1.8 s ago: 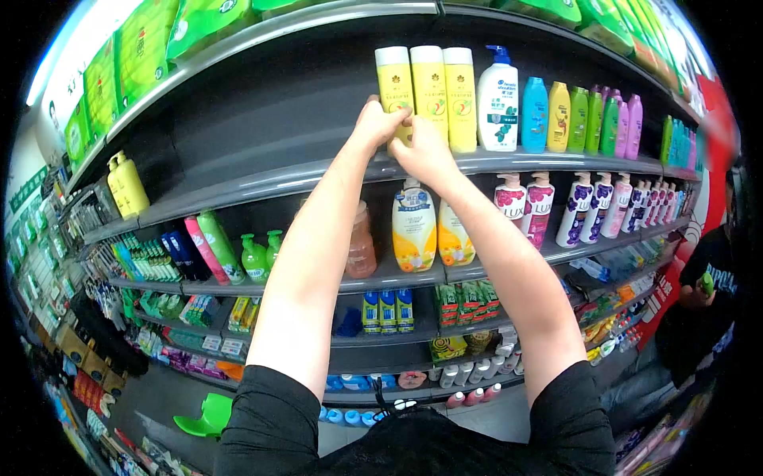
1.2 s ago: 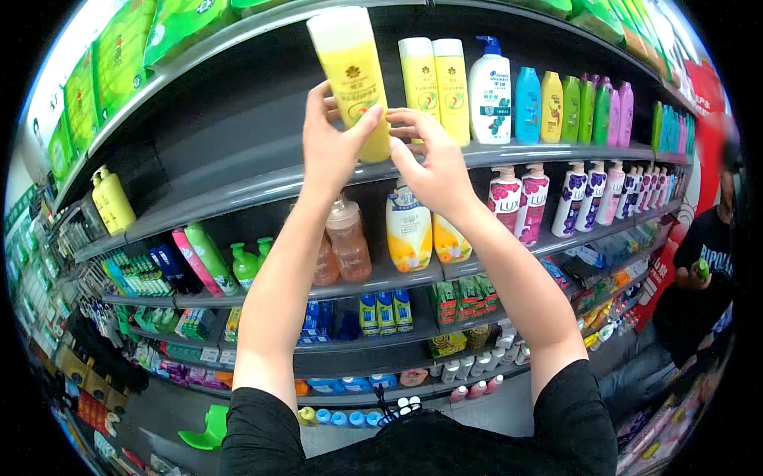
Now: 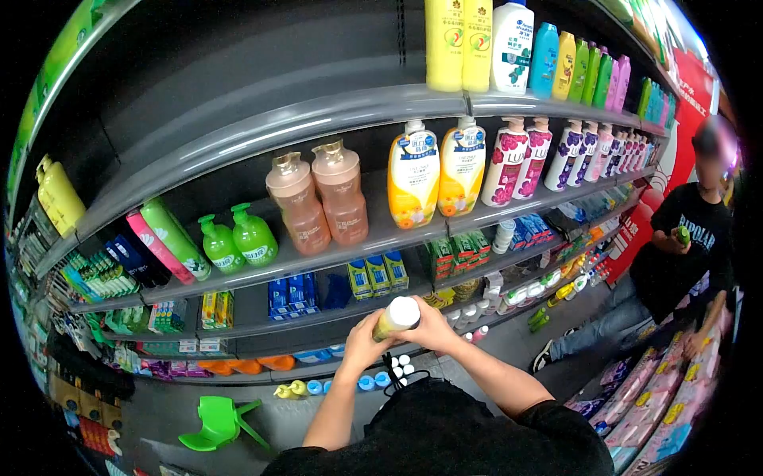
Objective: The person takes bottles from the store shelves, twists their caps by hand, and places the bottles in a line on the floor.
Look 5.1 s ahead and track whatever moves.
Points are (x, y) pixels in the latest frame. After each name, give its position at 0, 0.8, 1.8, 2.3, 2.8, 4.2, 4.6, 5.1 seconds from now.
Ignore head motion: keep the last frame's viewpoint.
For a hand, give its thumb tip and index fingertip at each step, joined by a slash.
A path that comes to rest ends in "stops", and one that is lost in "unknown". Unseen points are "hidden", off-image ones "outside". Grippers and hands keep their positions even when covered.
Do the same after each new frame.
yellow bottle with white cap: (396, 319) (393, 341) (516, 359) (465, 367) (419, 361) stops
left hand: (397, 337)/(383, 310) (390, 356)/(382, 335) (419, 440)/(420, 444) (436, 379)/(438, 382) (427, 367)/(422, 365) (443, 401)/(444, 400) (438, 399)/(439, 399) (418, 424)/(418, 425)
right hand: (393, 334)/(400, 304) (391, 351)/(398, 325) (516, 362)/(517, 344) (470, 368)/(471, 357) (424, 365)/(421, 354) (420, 360)/(415, 349) (420, 361)/(416, 348) (519, 370)/(521, 369)

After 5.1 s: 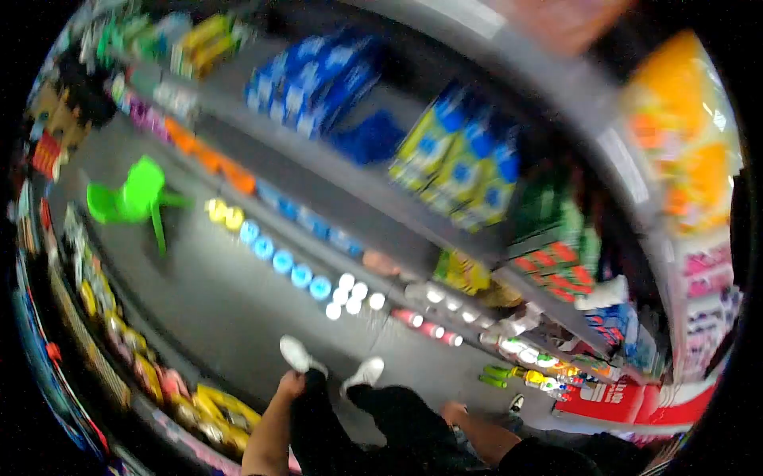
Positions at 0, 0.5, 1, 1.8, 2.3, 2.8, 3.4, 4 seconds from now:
yellow bottle with white cap: hidden hidden hidden hidden hidden hidden (517, 364) (565, 383)
left hand: (304, 376)/(303, 375) (293, 400)/(295, 395) (533, 276)/(513, 274) unknown
right hand: (443, 415)/(446, 416) (453, 404)/(451, 404) (543, 346)/(536, 346) unknown

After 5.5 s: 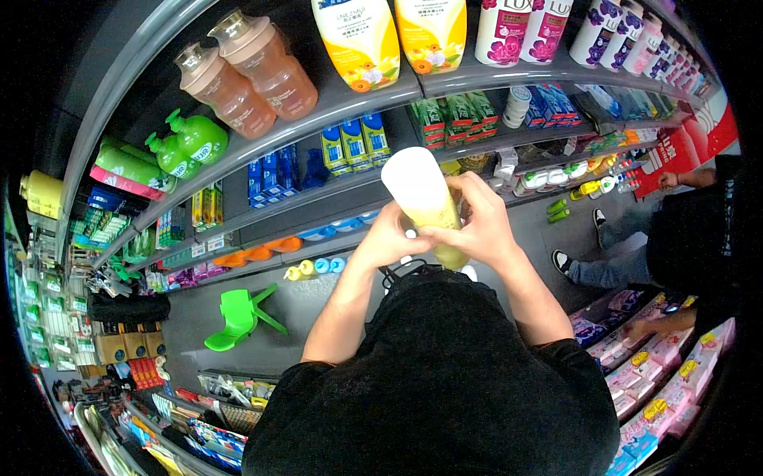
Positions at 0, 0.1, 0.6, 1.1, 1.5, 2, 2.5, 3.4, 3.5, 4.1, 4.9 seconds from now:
yellow bottle with white cap: (429, 208) (425, 212) (431, 213) (435, 215) (440, 218) (436, 230) (432, 236) (433, 232) (435, 229) (442, 220) (481, 213)
left hand: (435, 241)/(431, 196) (433, 241)/(430, 194) (439, 247)/(437, 195) (443, 251)/(436, 195) (446, 253)/(445, 198) (440, 262)/(450, 208) (429, 260)/(446, 207) (430, 263)/(447, 210) (432, 260)/(448, 206) (446, 253)/(448, 198) (372, 221)/(366, 209)
right hand: (423, 232)/(445, 186) (425, 233)/(444, 189) (423, 223)/(438, 158) (426, 224)/(454, 160) (448, 208)/(455, 156) (469, 182)/(436, 155) (456, 174)/(434, 159) (463, 170)/(435, 150) (466, 172)/(436, 142) (485, 174)/(453, 123) (478, 218)/(498, 203)

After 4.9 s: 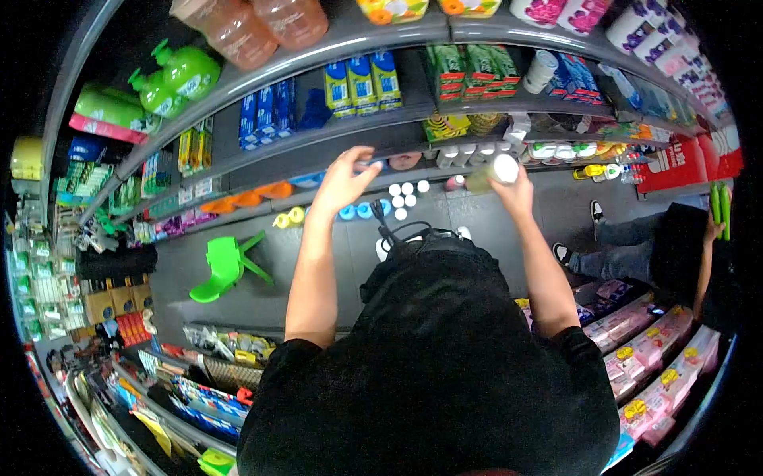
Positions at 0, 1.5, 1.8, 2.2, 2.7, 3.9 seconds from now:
yellow bottle with white cap: (494, 174) (481, 218) (463, 216) (434, 208) (420, 202) (416, 203)
left hand: (377, 167)/(370, 154) (450, 259)/(452, 262) (447, 241)/(448, 245) (442, 212)/(444, 212) (425, 206)/(427, 205) (391, 258)/(393, 259)
right hand: (490, 178)/(512, 166) (490, 223)/(498, 206) (473, 222)/(478, 206) (444, 213)/(445, 199) (426, 207)/(427, 194) (480, 209)/(478, 215)

